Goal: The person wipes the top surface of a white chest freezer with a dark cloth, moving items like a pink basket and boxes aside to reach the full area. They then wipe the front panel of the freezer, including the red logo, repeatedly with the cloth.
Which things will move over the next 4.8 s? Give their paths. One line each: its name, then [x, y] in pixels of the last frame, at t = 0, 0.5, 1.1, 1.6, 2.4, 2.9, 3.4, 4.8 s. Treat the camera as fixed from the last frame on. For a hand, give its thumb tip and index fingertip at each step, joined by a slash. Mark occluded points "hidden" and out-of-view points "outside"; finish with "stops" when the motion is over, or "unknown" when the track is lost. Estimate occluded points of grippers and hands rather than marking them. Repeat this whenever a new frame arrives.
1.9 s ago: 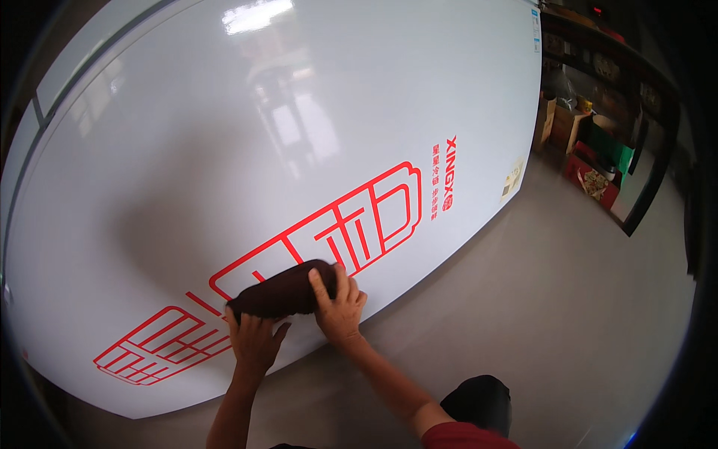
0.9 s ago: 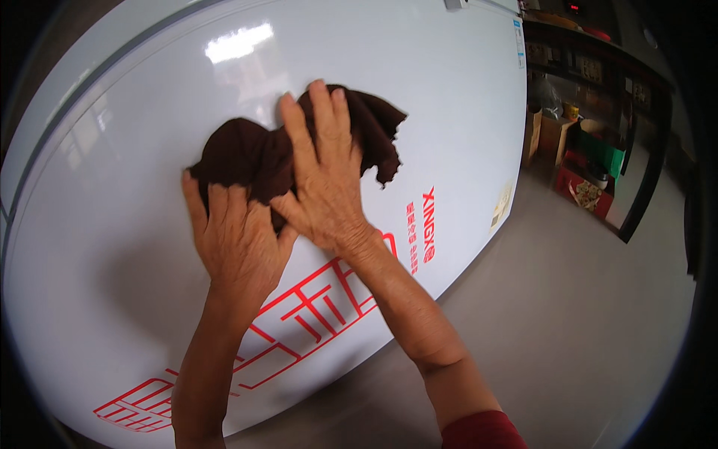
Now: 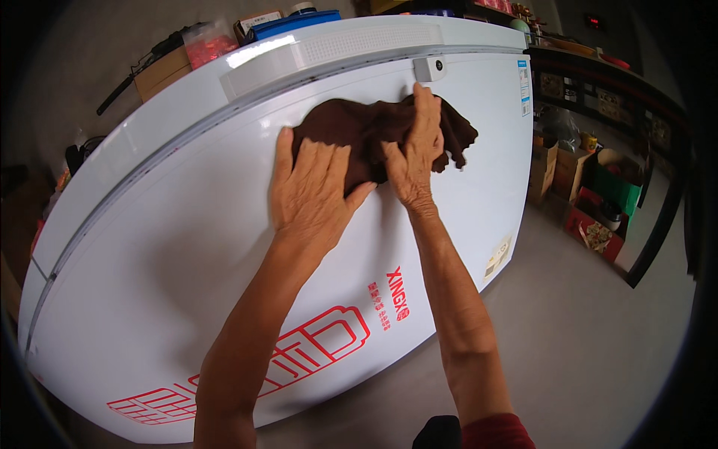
dark brown cloth: [379, 135] [265, 162] [384, 271] [322, 219] [246, 173] [160, 265] [156, 342] [214, 339]
left hand: [365, 188]/[341, 150] [274, 253]/[233, 227] [361, 319]/[351, 291] [303, 298]/[280, 259] [252, 245]/[212, 207] [190, 313]/[160, 299] [184, 380]/[155, 368] [230, 389]/[207, 348]
right hand: [376, 139]/[416, 88] [253, 188]/[256, 111] [375, 266]/[410, 241] [312, 222]/[336, 161] [265, 148]/[289, 90] [157, 272]/[130, 240] [158, 371]/[124, 357] [216, 348]/[209, 323]

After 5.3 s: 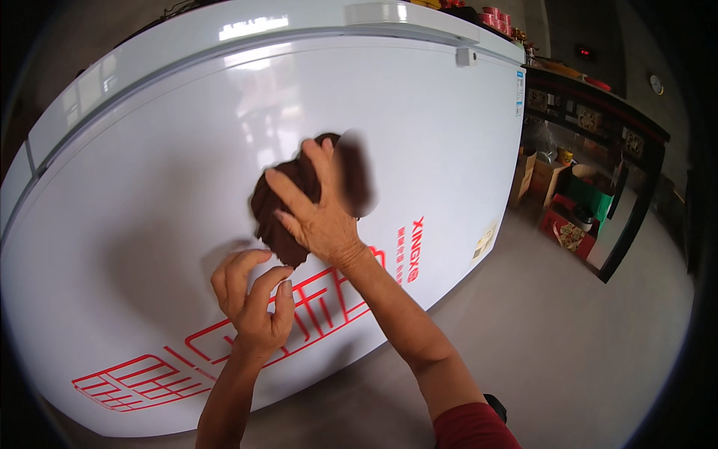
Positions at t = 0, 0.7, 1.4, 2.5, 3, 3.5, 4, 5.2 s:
dark brown cloth: [309, 193] [468, 101] [503, 93] [490, 145] [473, 143] [437, 178] [473, 211] [475, 228]
left hand: [284, 283]/[284, 272] [412, 159]/[414, 129] [402, 165]/[404, 127] [410, 155]/[408, 119] [415, 160]/[408, 120] [437, 170]/[411, 126] [411, 162]/[412, 122] [425, 159]/[418, 120]
right hand: [280, 213]/[271, 177] [456, 88]/[471, 73] [494, 78]/[507, 79] [484, 137]/[493, 128] [453, 150]/[460, 127] [406, 177]/[413, 159] [469, 204]/[482, 197] [474, 221]/[480, 219]

